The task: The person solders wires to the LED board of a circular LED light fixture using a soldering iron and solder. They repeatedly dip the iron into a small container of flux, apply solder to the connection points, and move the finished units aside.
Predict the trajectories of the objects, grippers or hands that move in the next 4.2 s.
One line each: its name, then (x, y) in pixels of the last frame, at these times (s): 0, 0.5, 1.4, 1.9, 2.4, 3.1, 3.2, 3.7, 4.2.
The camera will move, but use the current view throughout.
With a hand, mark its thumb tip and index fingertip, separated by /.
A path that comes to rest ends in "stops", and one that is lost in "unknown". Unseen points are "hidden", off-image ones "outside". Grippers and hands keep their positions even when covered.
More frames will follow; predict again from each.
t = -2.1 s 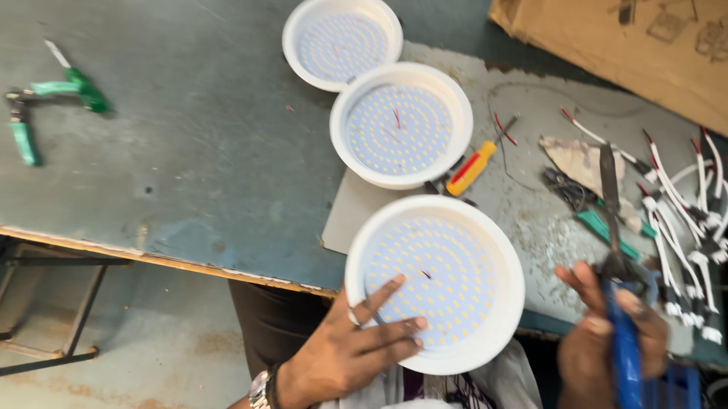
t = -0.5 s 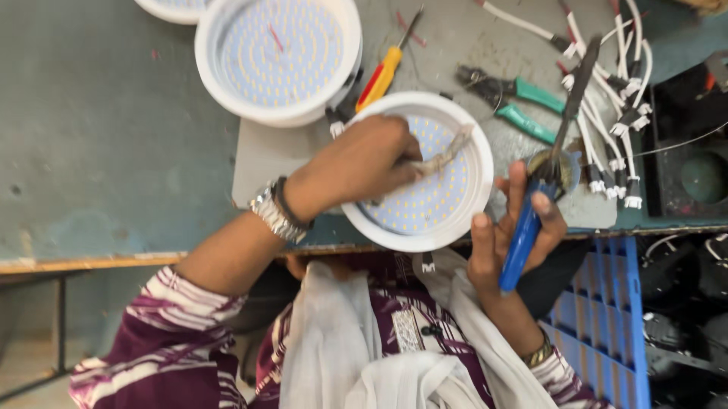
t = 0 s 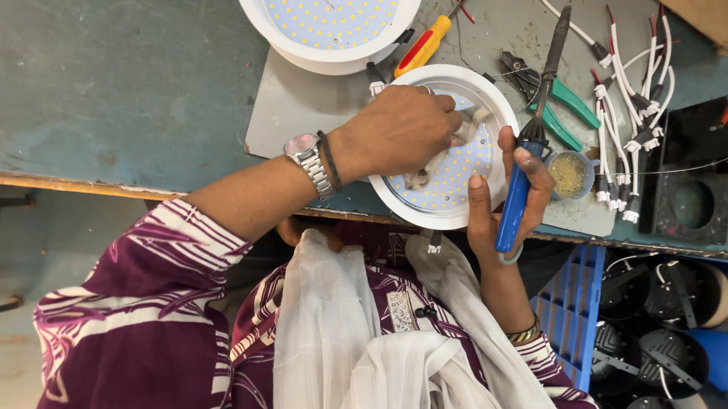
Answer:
blue-handled soldering iron: (530, 142) (528, 139) (516, 149) (512, 151) (536, 159) (539, 117) (552, 114) (657, 163) (650, 158)
round white LED light fixture: (444, 147) (443, 146) (442, 151) (442, 151) (441, 162) (432, 156) (439, 152) (447, 141) (447, 141)
stained off-white rag: (446, 145) (440, 141) outside outside stops
left hand: (447, 146)/(448, 124) (448, 149)/(431, 130) outside (427, 153)/(426, 150) (424, 169)/(417, 172) (428, 176)/(425, 174) (437, 169)/(431, 165) (442, 143)/(430, 144) (441, 151)/(439, 150)
right hand: (476, 178)/(518, 156) (475, 175)/(516, 151) (462, 183)/(505, 162) (475, 195)/(503, 162) (474, 193)/(529, 170) (483, 169)/(530, 134) (492, 165)/(544, 130) (567, 187)/(635, 173) (548, 179)/(627, 167)

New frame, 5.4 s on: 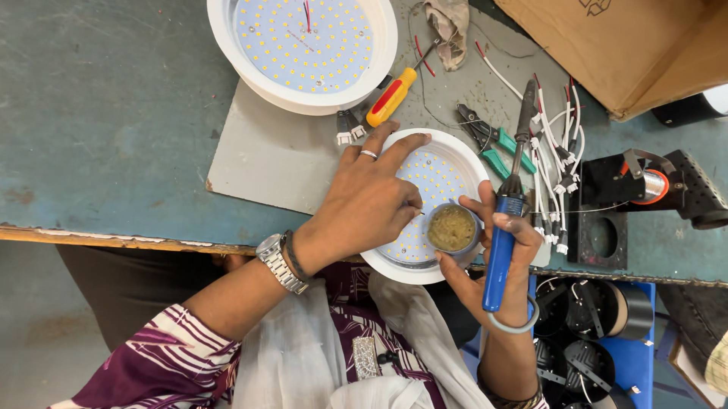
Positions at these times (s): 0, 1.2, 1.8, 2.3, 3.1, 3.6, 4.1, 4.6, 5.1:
blue-handled soldering iron: (510, 199) (500, 194) (572, 209) (584, 206) (521, 241) (546, 257) (519, 263) (513, 259) (511, 258)
small blue flux cup: (453, 229) (439, 226) (497, 219) (515, 206) (515, 220) stops
left hand: (411, 215)/(411, 211) (414, 213)/(409, 210) (411, 213)/(404, 212) (404, 213)/(399, 212) (386, 212)/(380, 212) stops
right hand: (439, 256)/(496, 222) (428, 253)/(485, 220) (476, 246)/(558, 224) (495, 224)/(567, 218) (464, 274)/(514, 260) (580, 297)/(585, 265) (541, 265)/(534, 262) (539, 256)/(536, 255) (532, 255)/(528, 253)

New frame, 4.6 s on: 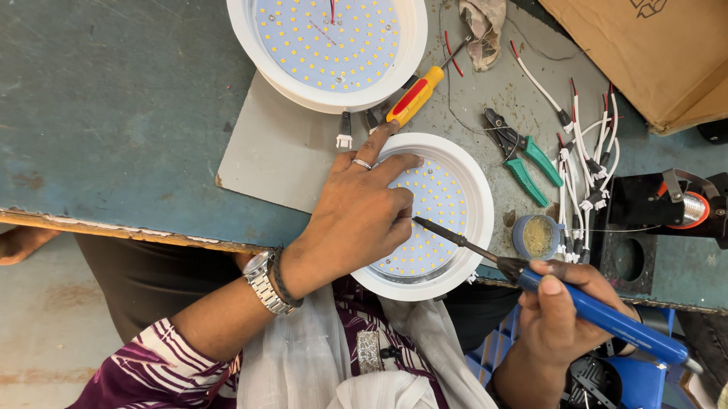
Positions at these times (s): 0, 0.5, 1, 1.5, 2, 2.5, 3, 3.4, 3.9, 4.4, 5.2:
blue-handled soldering iron: (530, 278) (528, 277) (615, 291) (571, 254) (574, 251) (575, 244) (572, 234) (535, 204) (525, 207) (514, 223) (620, 236)
round white LED light fixture: (414, 217) (414, 217) (414, 217) (414, 217) (414, 217) (403, 226) (424, 197) (430, 192) (419, 204) stops
left hand: (399, 218)/(395, 216) (399, 218)/(394, 218) (398, 220)/(392, 220) (390, 220)/(382, 222) (384, 227)/(386, 210) (364, 287)/(352, 262) (415, 120)/(426, 113) (409, 204)/(422, 190) (408, 192)/(419, 186) (406, 199)/(411, 197) (411, 207)/(404, 209)
right hand: (559, 278)/(555, 276) (552, 277)/(547, 274) (660, 297)/(658, 301) (596, 255)/(596, 254) (602, 252)/(598, 251) (608, 246)/(601, 248) (610, 277)/(595, 243) (552, 253)/(555, 210) (544, 257)/(541, 215) (536, 279)/(532, 238) (562, 253)/(613, 242)

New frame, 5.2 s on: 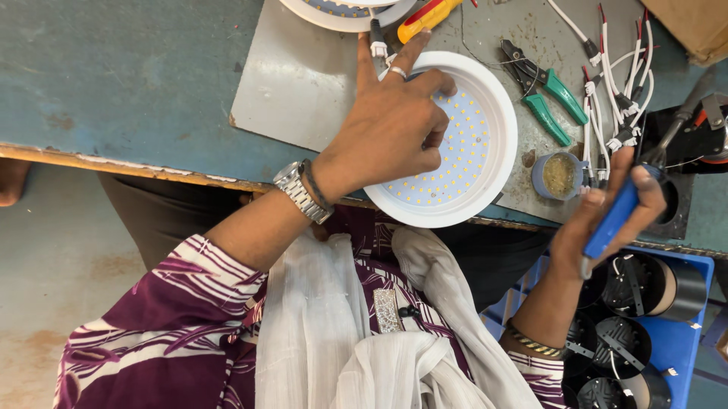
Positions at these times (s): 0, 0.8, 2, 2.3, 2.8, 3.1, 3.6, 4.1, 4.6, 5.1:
blue-handled soldering iron: (651, 168) (708, 164) (546, 118) (545, 119) (685, 137) (636, 147) (610, 179) (568, 207) (559, 202) (569, 202)
small blue flux cup: (557, 175) (587, 190) (466, 162) (465, 161) (569, 154) (546, 149) (542, 145) stops
left hand: (427, 149)/(420, 151) (434, 142)/(435, 144) (435, 152)/(437, 142) (435, 151)/(436, 142) (428, 146)/(427, 145) stops
right hand: (587, 191)/(642, 177) (547, 205)/(673, 194) (451, 202)/(528, 141) (450, 201)/(526, 142) (538, 179)/(656, 162) (524, 170)/(623, 155) (607, 218)/(637, 188) (595, 204)/(593, 201) (583, 198)/(575, 197) (597, 198)/(594, 196)

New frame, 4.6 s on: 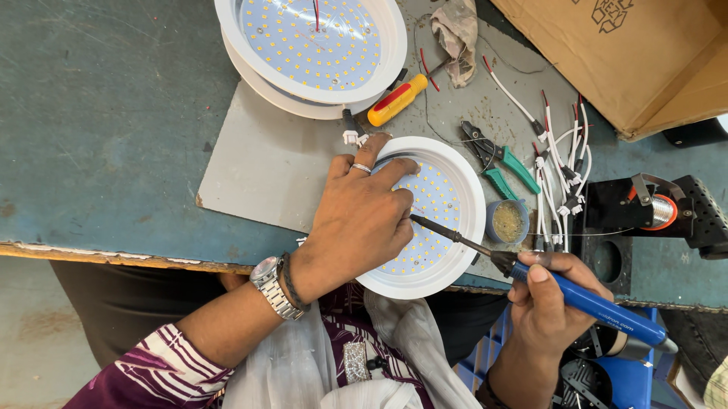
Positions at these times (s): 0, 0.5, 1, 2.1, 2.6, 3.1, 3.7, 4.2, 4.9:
blue-handled soldering iron: (522, 270) (531, 270) (581, 278) hidden hidden hidden (535, 243) (469, 243) (449, 257)
round white LED light fixture: (409, 218) (409, 218) (409, 218) outside outside hidden hidden hidden hidden
round white LED light fixture: (311, 31) (311, 31) (311, 31) (311, 31) (311, 31) (311, 31) (331, 69) (371, 234) (376, 235)
left hand: (399, 217)/(396, 212) (401, 220)/(397, 212) (384, 200)/(379, 168) outside outside outside (320, 145)/(324, 127) (347, 318)/(350, 295) (378, 234)/(372, 223)
right hand: (544, 268)/(536, 266) (556, 269)/(552, 265) (619, 289)/(617, 279) unknown

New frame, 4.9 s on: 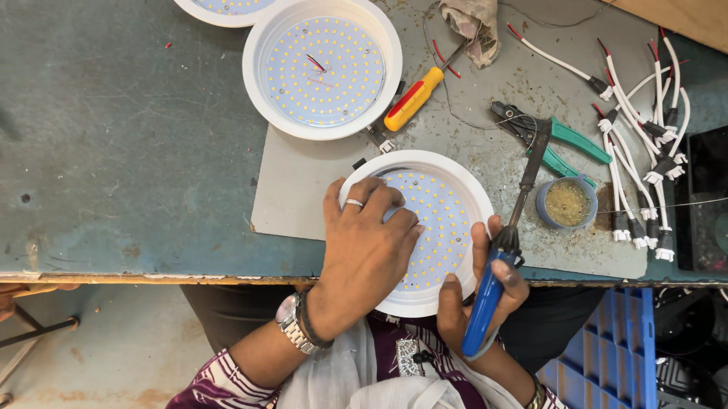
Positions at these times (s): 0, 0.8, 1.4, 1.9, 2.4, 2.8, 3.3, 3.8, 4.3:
blue-handled soldering iron: (505, 248) (497, 255) (495, 253) (494, 254) (497, 255) (620, 255) (667, 200) (540, 192) (527, 198)
small blue flux cup: (566, 203) (566, 203) (566, 203) (566, 203) (566, 203) (566, 203) (568, 204) (458, 231) (453, 237)
left hand: (417, 232)/(410, 222) (400, 203)/(391, 205) (409, 232)/(399, 225) (402, 233)/(394, 233) (408, 247)/(414, 237) (405, 245)/(399, 238) (402, 240)/(402, 234) (413, 237)/(413, 231) (418, 236)/(411, 227)
right hand: (454, 276)/(493, 265) (453, 278)/(488, 272) (449, 276)/(482, 272) (450, 277)/(483, 273) (450, 280)/(486, 273) (509, 263)/(584, 262) (537, 227)/(644, 203) (462, 272)/(519, 221) (458, 274)/(506, 231)

